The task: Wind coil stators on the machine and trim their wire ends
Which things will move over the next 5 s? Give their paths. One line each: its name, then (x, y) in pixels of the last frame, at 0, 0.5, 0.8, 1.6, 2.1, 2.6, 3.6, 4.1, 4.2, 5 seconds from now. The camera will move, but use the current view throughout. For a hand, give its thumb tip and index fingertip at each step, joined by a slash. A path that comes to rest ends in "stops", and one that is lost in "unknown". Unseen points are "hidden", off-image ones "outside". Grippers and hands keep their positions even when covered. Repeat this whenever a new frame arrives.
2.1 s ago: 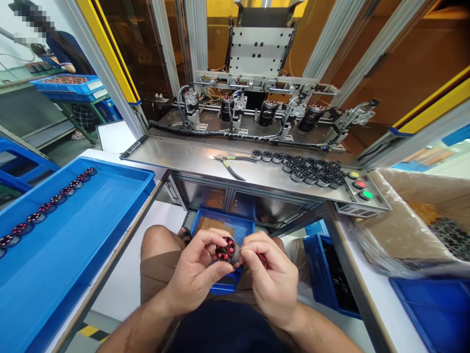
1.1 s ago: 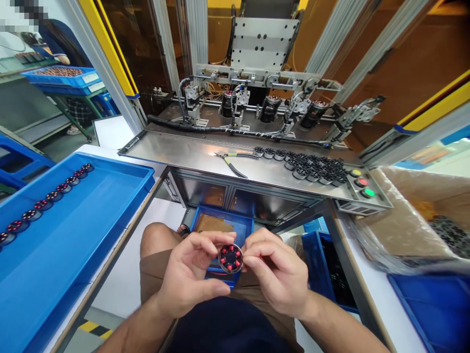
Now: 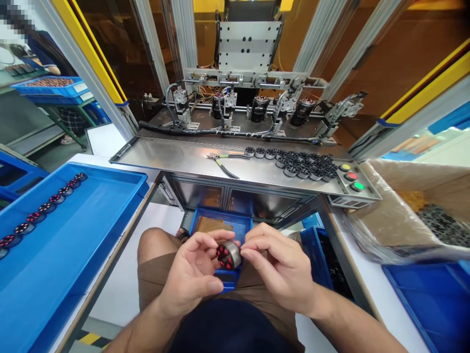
stator with red windings: (228, 255) (231, 248) (229, 260) (229, 249) (229, 246) (226, 245) (228, 257) (225, 261) (225, 260) (183, 245)
left hand: (220, 284)/(216, 247) (225, 273)/(224, 246) (206, 238)/(228, 248) (231, 262)/(239, 243) (231, 263)/(229, 238) (230, 267)/(227, 245) (226, 268)/(234, 247) (226, 277)/(228, 249) (228, 279)/(227, 249) (184, 256)/(181, 238)
right hand: (246, 251)/(243, 258) (252, 249)/(246, 256) (248, 256)/(244, 266) (257, 251)/(252, 263) (253, 247)/(252, 260) (248, 249)/(223, 262) (246, 257)/(248, 265) (238, 274)/(245, 280) (238, 269)/(245, 280) (220, 170)/(225, 162)

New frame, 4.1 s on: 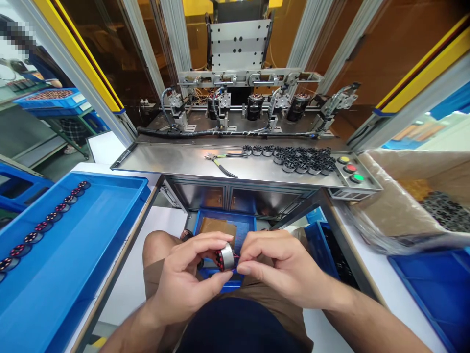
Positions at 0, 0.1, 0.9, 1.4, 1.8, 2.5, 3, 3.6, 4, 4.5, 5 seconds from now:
stator with red windings: (225, 258) (225, 257) (183, 245) (182, 246) (196, 241) (205, 245) (206, 247) (209, 254) (210, 255) (213, 255) (210, 250)
green and black wire cutters: (219, 160) (219, 160) (218, 161) (242, 180) (250, 279) (236, 280) (239, 271) (235, 278) (238, 277) (239, 270) (255, 284)
left hand: (227, 274)/(227, 246) (229, 276)/(226, 246) (185, 255)/(181, 239) (186, 259)/(179, 237) (198, 253)/(192, 232) (208, 256)/(205, 235) (209, 259)/(206, 238) (206, 260)/(209, 248) (208, 261)/(211, 249) (210, 266)/(215, 255) (207, 262)/(213, 247)
right hand: (238, 270)/(245, 275) (237, 265)/(245, 276) (219, 170)/(223, 162) (244, 181)/(229, 190) (260, 304)/(243, 278) (251, 302)/(228, 260) (250, 290)/(232, 256) (246, 297)/(227, 259) (247, 295)/(231, 258) (247, 286)/(233, 250) (267, 321)/(248, 266)

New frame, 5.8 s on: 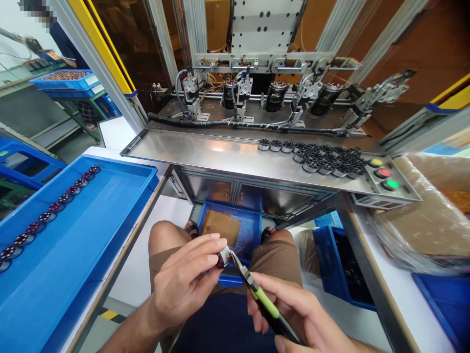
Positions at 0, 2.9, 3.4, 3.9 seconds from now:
green and black wire cutters: (260, 297) hidden hidden (224, 77)
left hand: (217, 266)/(221, 259) outside (125, 214)/(124, 211) (159, 152)/(159, 161)

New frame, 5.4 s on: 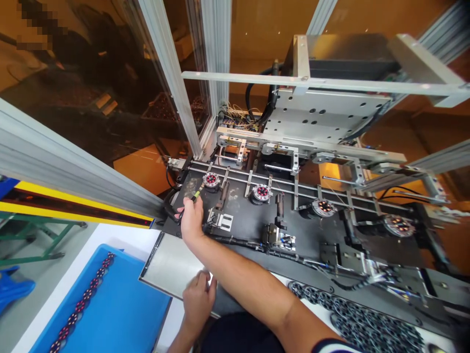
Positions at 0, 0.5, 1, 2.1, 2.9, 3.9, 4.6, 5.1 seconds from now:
green and black wire cutters: hidden (196, 196) (240, 230) (254, 215) (332, 242) outside (429, 268) (427, 265)
left hand: (208, 277)/(209, 282) (207, 278)/(209, 281) (211, 275)/(206, 272) (215, 276)/(208, 283) stops

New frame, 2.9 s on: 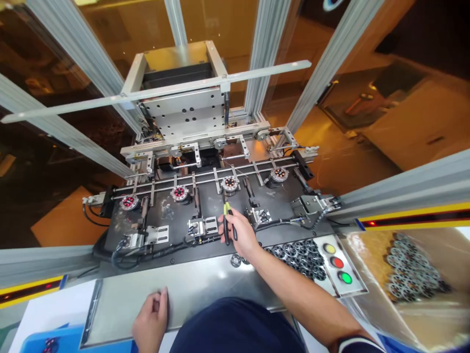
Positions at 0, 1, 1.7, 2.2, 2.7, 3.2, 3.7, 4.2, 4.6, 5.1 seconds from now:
green and black wire cutters: (227, 212) (251, 268) (287, 199) (286, 197) (245, 308) (203, 278) stops
stator with red windings: (129, 202) (129, 202) (129, 202) (129, 202) (129, 202) (129, 202) (130, 205) (139, 203) stops
left hand: (164, 292)/(160, 303) (165, 292)/(161, 304) (165, 290)/(160, 299) (165, 290)/(160, 302) (164, 291)/(159, 303) (170, 324)/(172, 330) (115, 217)/(112, 206) (132, 208)/(132, 197) stops
right hand: (225, 215)/(223, 216) (271, 295)/(241, 258) (291, 204)/(285, 199) (291, 201)/(283, 197) (267, 332)/(244, 309) (211, 305)/(201, 280) (181, 202)/(175, 198) (185, 199)/(179, 194) (182, 201)/(176, 195) (177, 203)/(172, 196)

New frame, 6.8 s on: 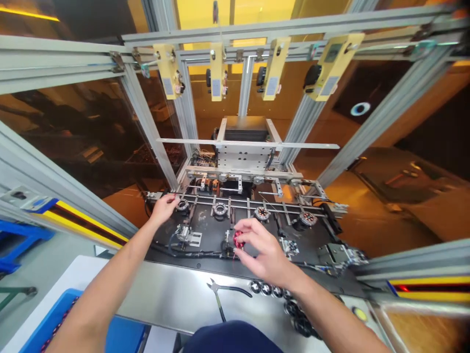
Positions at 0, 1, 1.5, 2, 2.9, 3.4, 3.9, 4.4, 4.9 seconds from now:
stator with red windings: (175, 202) (230, 296) (227, 298) (224, 296) (228, 306) (225, 315) (164, 295) (176, 288) (176, 288)
stator with red windings: (239, 239) (276, 288) (270, 286) (268, 286) (267, 289) (267, 293) (193, 294) (188, 289) (188, 289)
left hand: (182, 198)/(181, 194) (219, 299)/(220, 296) (224, 309)/(211, 289) (219, 301)/(208, 288) (226, 314)/(212, 294) (223, 319)/(208, 300) (170, 296)/(160, 287) (183, 281)/(177, 262) (269, 216)/(271, 210)
right hand: (238, 251)/(236, 246) (274, 299)/(290, 280) (269, 298)/(283, 279) (267, 295)/(278, 278) (265, 301)/(275, 280) (266, 305)/(275, 285) (186, 305)/(185, 291) (257, 289)/(250, 275) (314, 217)/(313, 211)

